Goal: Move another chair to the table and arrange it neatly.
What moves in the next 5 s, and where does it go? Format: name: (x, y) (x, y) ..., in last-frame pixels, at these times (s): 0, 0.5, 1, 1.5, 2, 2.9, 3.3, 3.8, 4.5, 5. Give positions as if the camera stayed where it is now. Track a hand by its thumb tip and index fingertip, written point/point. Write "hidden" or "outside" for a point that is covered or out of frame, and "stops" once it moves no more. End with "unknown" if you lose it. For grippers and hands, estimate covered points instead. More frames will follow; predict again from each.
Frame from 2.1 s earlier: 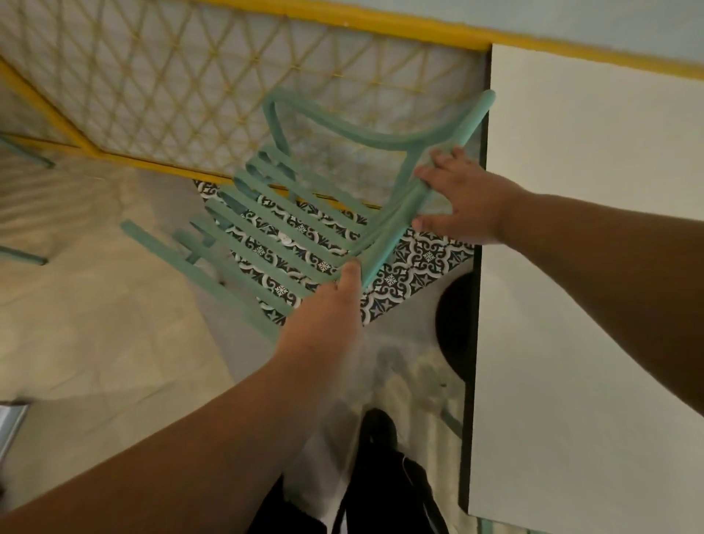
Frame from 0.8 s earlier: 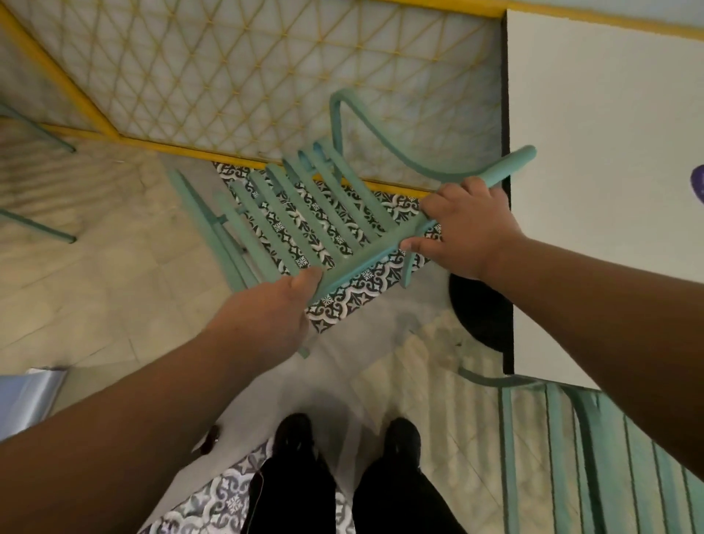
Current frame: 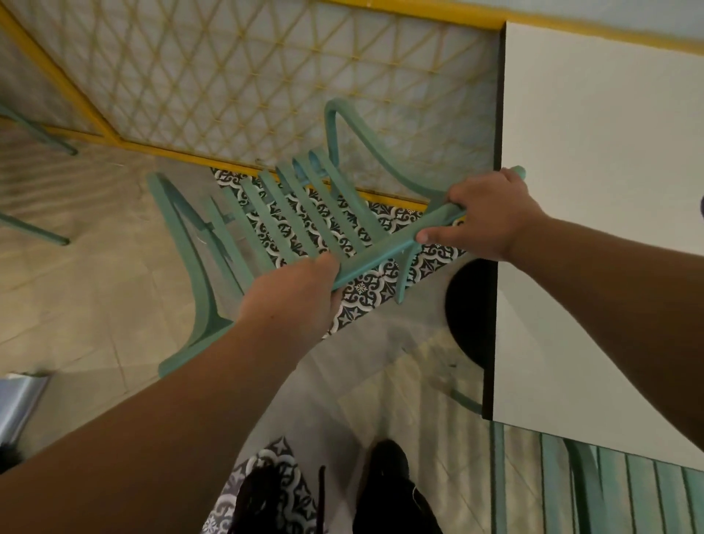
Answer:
mint green slatted armchair: (319, 242) (292, 251) (275, 290) (275, 298) (265, 286) (251, 275) (240, 279) (232, 275) (254, 250) (252, 258)
left hand: (338, 279)/(324, 281) (293, 303)/(281, 303) (252, 337)/(239, 332) (203, 338)/(190, 327) (183, 310)/(153, 301) (292, 329)/(242, 330) (267, 340)/(225, 334) (192, 282)/(177, 297) (186, 231)/(172, 246) (199, 228)/(159, 162)
right hand: (416, 231)/(457, 224) (389, 273)/(443, 270) (363, 347)/(423, 341) (317, 374)/(380, 377) (285, 358)/(342, 374) (304, 333)/(338, 309) (278, 348)/(293, 341) (221, 341)/(240, 384) (218, 289)/(229, 309) (192, 311)/(209, 303)

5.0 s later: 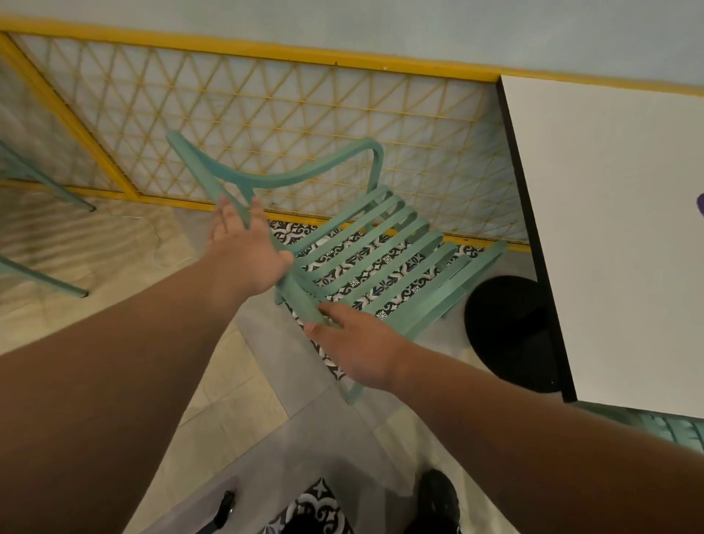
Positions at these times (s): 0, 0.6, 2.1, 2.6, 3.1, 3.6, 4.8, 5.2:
mint green slatted armchair: (341, 272) (339, 268) (316, 257) (344, 265) (363, 273) (360, 269) (366, 257) (366, 257)
left hand: (287, 251)/(251, 196) (266, 234)/(233, 202) (220, 186)/(215, 170) (245, 179)/(242, 165) (268, 179)/(266, 151) (252, 253)/(238, 202) (211, 150)/(206, 87) outside
right hand: (306, 317)/(309, 313) (309, 317)/(306, 319) (372, 292)/(379, 290) (390, 317)/(393, 313) (390, 336)/(391, 326) (349, 312)/(355, 306) (350, 227)/(381, 208) outside

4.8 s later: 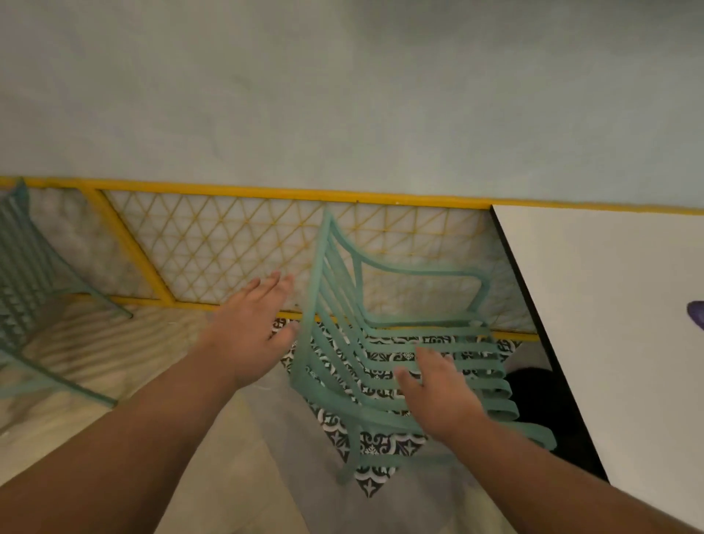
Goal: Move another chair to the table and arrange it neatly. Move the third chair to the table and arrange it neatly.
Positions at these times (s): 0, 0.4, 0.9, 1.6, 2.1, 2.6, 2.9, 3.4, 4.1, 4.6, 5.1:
mint green slatted armchair: (391, 363) (391, 363) (391, 363) (391, 363) (391, 363) (391, 363) (391, 363) (392, 356) (412, 353) (430, 353) (444, 352)
left hand: (294, 317)/(289, 269) (259, 219)/(259, 149) (286, 209)/(288, 164) (310, 173)/(329, 139) (332, 178)/(354, 151) (334, 195)/(364, 178) (318, 222)/(355, 206) (315, 247)/(321, 251) (345, 249)/(347, 252) (364, 250)/(392, 255) (383, 252)/(408, 255)
right hand: (397, 365)/(418, 342) (368, 236)/(399, 208) (375, 232)/(393, 216) (357, 195)/(396, 191) (351, 222)/(399, 221) (333, 237)/(377, 256) (305, 256)/(343, 295) (305, 285)/(333, 326) (337, 294)/(367, 335) (361, 301)/(408, 352) (385, 308)/(434, 358)

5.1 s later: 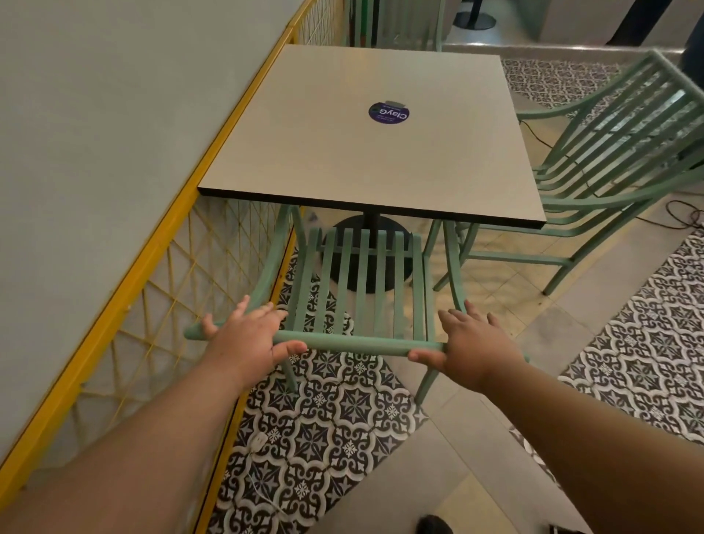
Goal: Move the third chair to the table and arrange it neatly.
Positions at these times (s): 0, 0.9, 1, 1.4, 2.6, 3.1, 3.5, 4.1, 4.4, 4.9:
mint green slatted armchair: (361, 308) (356, 288) (356, 287) (360, 287) (623, 138) stops
left hand: (308, 339)/(286, 308) (302, 307)/(283, 284) (302, 306)/(283, 283) (307, 309)/(275, 272) (502, 348)/(464, 269) (629, 275)/(590, 218) (678, 194)/(656, 157) outside outside outside
right hand: (408, 350)/(441, 309) (396, 321)/(430, 286) (396, 321)/(429, 287) (406, 318)/(430, 278) (613, 392)/(622, 331) outside outside outside outside outside

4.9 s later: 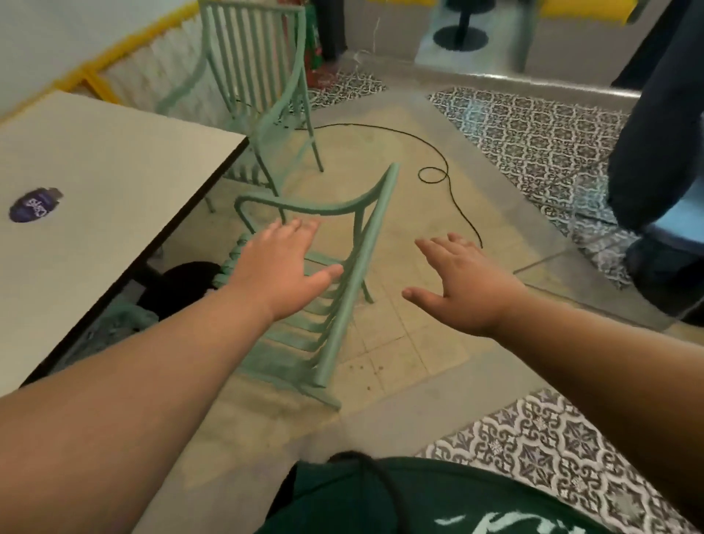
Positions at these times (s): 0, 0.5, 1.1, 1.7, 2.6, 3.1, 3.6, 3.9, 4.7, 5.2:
mint green slatted armchair: (313, 303) (313, 303) (313, 303) (300, 296) (275, 286) (264, 290) (255, 294) stops
left hand: (340, 265)/(316, 214) (333, 276)/(282, 251) (321, 233)/(260, 245) (359, 273)/(349, 311) (327, 260)/(306, 305) (314, 266)/(291, 311) (303, 269)/(281, 317) (293, 263)/(244, 283) (304, 186)/(218, 192) (320, 117)/(224, 101)
right hand: (405, 287)/(420, 234) (389, 232)/(377, 192) (354, 199)/(324, 183) (376, 213)/(386, 211) (343, 204)/(357, 201) (330, 206)/(346, 203) (318, 213)/(336, 207) (323, 214)/(331, 212) (330, 147)/(285, 115) (353, 85)/(307, 43)

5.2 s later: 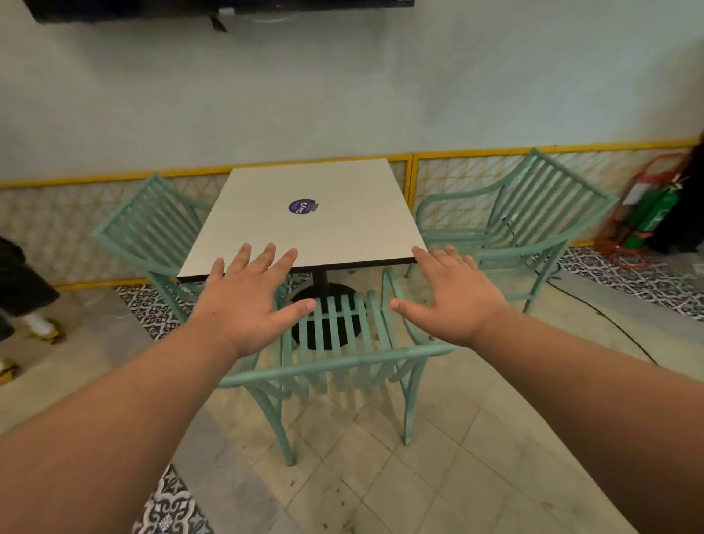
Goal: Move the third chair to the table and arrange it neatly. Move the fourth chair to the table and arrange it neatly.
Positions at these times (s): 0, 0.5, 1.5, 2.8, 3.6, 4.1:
left hand: (312, 297)/(293, 243) (482, 276)/(464, 223) (653, 164)/(628, 142) (611, 112)/(584, 103) (609, 147)/(577, 146) (595, 156)/(575, 155)
right hand: (392, 297)/(416, 243) (579, 299)/(610, 248) outside (639, 118)/(632, 103) (603, 144)/(576, 134) (579, 151)/(544, 150)

